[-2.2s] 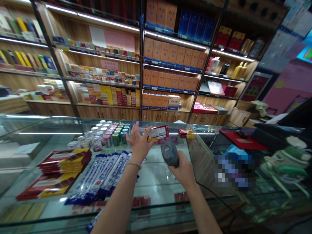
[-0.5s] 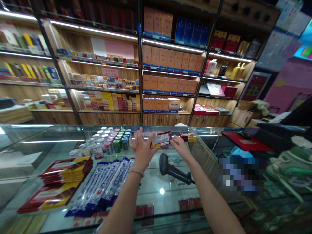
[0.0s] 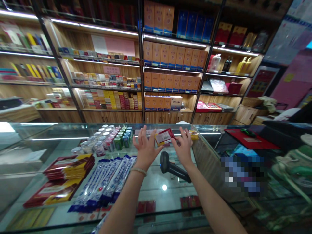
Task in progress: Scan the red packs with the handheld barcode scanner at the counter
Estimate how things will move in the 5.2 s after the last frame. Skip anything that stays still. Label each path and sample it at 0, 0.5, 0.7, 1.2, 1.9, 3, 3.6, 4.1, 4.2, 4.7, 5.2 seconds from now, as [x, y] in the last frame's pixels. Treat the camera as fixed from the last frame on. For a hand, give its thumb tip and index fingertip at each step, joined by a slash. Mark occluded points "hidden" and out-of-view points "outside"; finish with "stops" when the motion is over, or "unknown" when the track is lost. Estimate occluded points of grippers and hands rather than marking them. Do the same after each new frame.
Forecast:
red and yellow pack: [164, 137] [162, 140] [162, 139] [166, 148] [170, 140] [115, 150] [27, 209] [33, 210] [36, 210] [36, 208] [39, 199]
left hand: [162, 146]/[155, 131] [162, 145]/[157, 133] [161, 145]/[158, 132] [168, 153]/[168, 138] [163, 148]/[161, 132] [111, 159]/[106, 138] [28, 214]/[36, 184] [33, 218]/[42, 189] [34, 218]/[44, 189] [38, 215]/[46, 189] [38, 205]/[35, 175]
right hand: [173, 139]/[173, 142] [167, 145]/[166, 143] [175, 141]/[173, 132] [170, 150]/[169, 137] [173, 146]/[175, 136] [127, 158]/[133, 139] [45, 214]/[68, 181] [45, 222]/[65, 189] [44, 221]/[66, 189] [48, 218]/[56, 190] [61, 201]/[59, 177]

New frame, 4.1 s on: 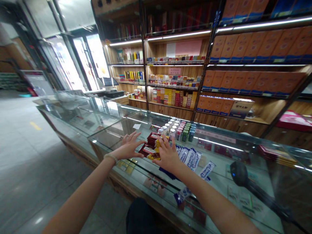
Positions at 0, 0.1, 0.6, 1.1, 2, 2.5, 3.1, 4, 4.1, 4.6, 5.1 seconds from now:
red and yellow pack: [150, 152] [150, 152] [150, 152] [155, 147] stops
red and yellow pack: [276, 153] [276, 153] [276, 153] [276, 153] [276, 153] [276, 153] [276, 153] [276, 153] [276, 153] [274, 143] [277, 146]
left hand: [142, 156]/[145, 143] [143, 156]/[145, 143] [143, 156]/[146, 143] [146, 151]/[145, 133] [181, 141]/[180, 129] [210, 139]/[209, 127] [253, 144]/[250, 130] [266, 149]/[252, 135] [266, 149]/[252, 136] [268, 153]/[254, 140] [269, 151]/[261, 148]
right hand: [151, 161]/[157, 148] [151, 161]/[157, 148] [152, 160]/[154, 146] [160, 154]/[159, 139] [218, 150]/[217, 137] [253, 151]/[254, 138] [304, 154]/[310, 143] [284, 152]/[297, 146] [284, 152]/[296, 147] [281, 153]/[288, 149] [284, 154]/[288, 156]

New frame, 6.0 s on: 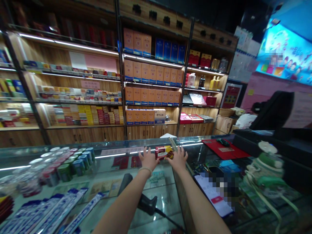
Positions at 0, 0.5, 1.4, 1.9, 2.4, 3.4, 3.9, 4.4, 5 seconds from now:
red and yellow pack: [164, 152] [162, 149] [120, 154] [120, 163] [119, 167] [113, 169] [116, 177] [119, 168] [121, 169]
left hand: [159, 161]/[156, 158] [155, 155]/[153, 151] [112, 154]/[111, 156] [111, 163]/[112, 165] [118, 177]/[116, 154] [119, 174]/[116, 157] [125, 184]/[124, 162] [122, 177]/[107, 150] [117, 178]/[116, 159]
right hand: [167, 157]/[173, 154] [166, 152]/[172, 148] [131, 160]/[139, 155] [131, 169]/[138, 152] [132, 171]/[136, 157] [134, 174]/[135, 153] [129, 181]/[129, 160] [131, 176]/[135, 158] [133, 175]/[136, 158]

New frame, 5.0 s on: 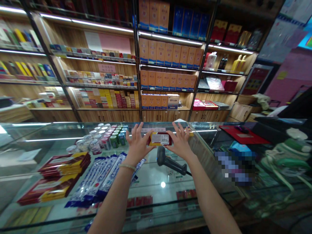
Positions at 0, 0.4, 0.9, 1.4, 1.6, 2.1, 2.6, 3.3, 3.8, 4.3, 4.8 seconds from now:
black handheld barcode scanner: [169, 162] [169, 162] [169, 162] [166, 160] [166, 159] [177, 149] [178, 150] [167, 155] [169, 164] stops
red and yellow pack: [160, 138] [159, 138] [158, 137] [158, 137] [157, 136] [155, 132] [154, 133] [155, 133] [155, 133] [156, 134] [160, 137]
left hand: [153, 146]/[152, 132] [153, 146]/[151, 132] [151, 145]/[149, 131] [151, 145]/[149, 131] [151, 144]/[148, 131] [149, 141]/[145, 128] [149, 141]/[145, 128] [148, 141]/[145, 128] [149, 141]/[146, 129] [149, 141]/[146, 130] [155, 145]/[151, 132]
right hand: [165, 145]/[167, 133] [166, 144]/[166, 130] [166, 164]/[170, 151] [165, 166]/[167, 158] [167, 164]/[167, 157] [177, 157]/[176, 153] [178, 157]/[177, 146] [166, 158]/[170, 153] [160, 167]/[167, 156] [167, 135]/[165, 135] [162, 144]/[164, 132]

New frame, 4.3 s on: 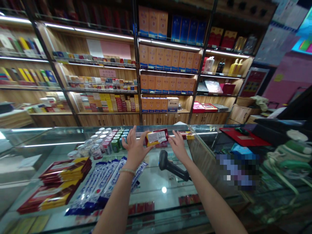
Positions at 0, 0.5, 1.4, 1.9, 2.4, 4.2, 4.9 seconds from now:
red and yellow pack: [157, 138] [162, 140] [164, 144] [163, 142] [165, 140] [22, 215] [40, 206]
left hand: [151, 145]/[147, 133] [156, 149]/[152, 136] [162, 147]/[158, 147] [153, 141]/[153, 144] [157, 147]/[153, 131] unknown
right hand: [169, 138]/[166, 138] [164, 148]/[166, 135] [163, 150]/[167, 138] [169, 148]/[172, 136] [171, 148]/[175, 136] [49, 211]/[69, 181] [47, 215]/[67, 181]

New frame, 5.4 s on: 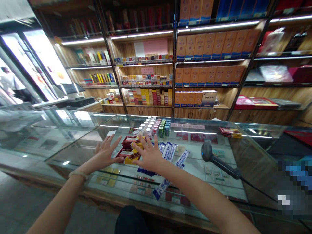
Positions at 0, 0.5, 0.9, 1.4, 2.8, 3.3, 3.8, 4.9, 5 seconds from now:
red and yellow pack: [230, 131] [230, 131] [230, 131] [230, 131] [229, 126] [230, 127] [232, 123] [211, 118] [211, 118]
left hand: [123, 156]/[120, 138] [138, 145]/[138, 132] [164, 140]/[163, 128] [192, 134]/[191, 123] [226, 131]/[216, 125] [228, 134]/[221, 129] [230, 126]/[222, 123] [201, 123]/[198, 119] [200, 124]/[198, 119]
right hand: [131, 162]/[133, 144] [151, 150]/[151, 136] [186, 142]/[187, 129] [224, 139]/[227, 129] [236, 131]/[241, 126] [238, 132]/[237, 130] [242, 126]/[240, 124] [221, 125]/[220, 121] [221, 125]/[220, 122]

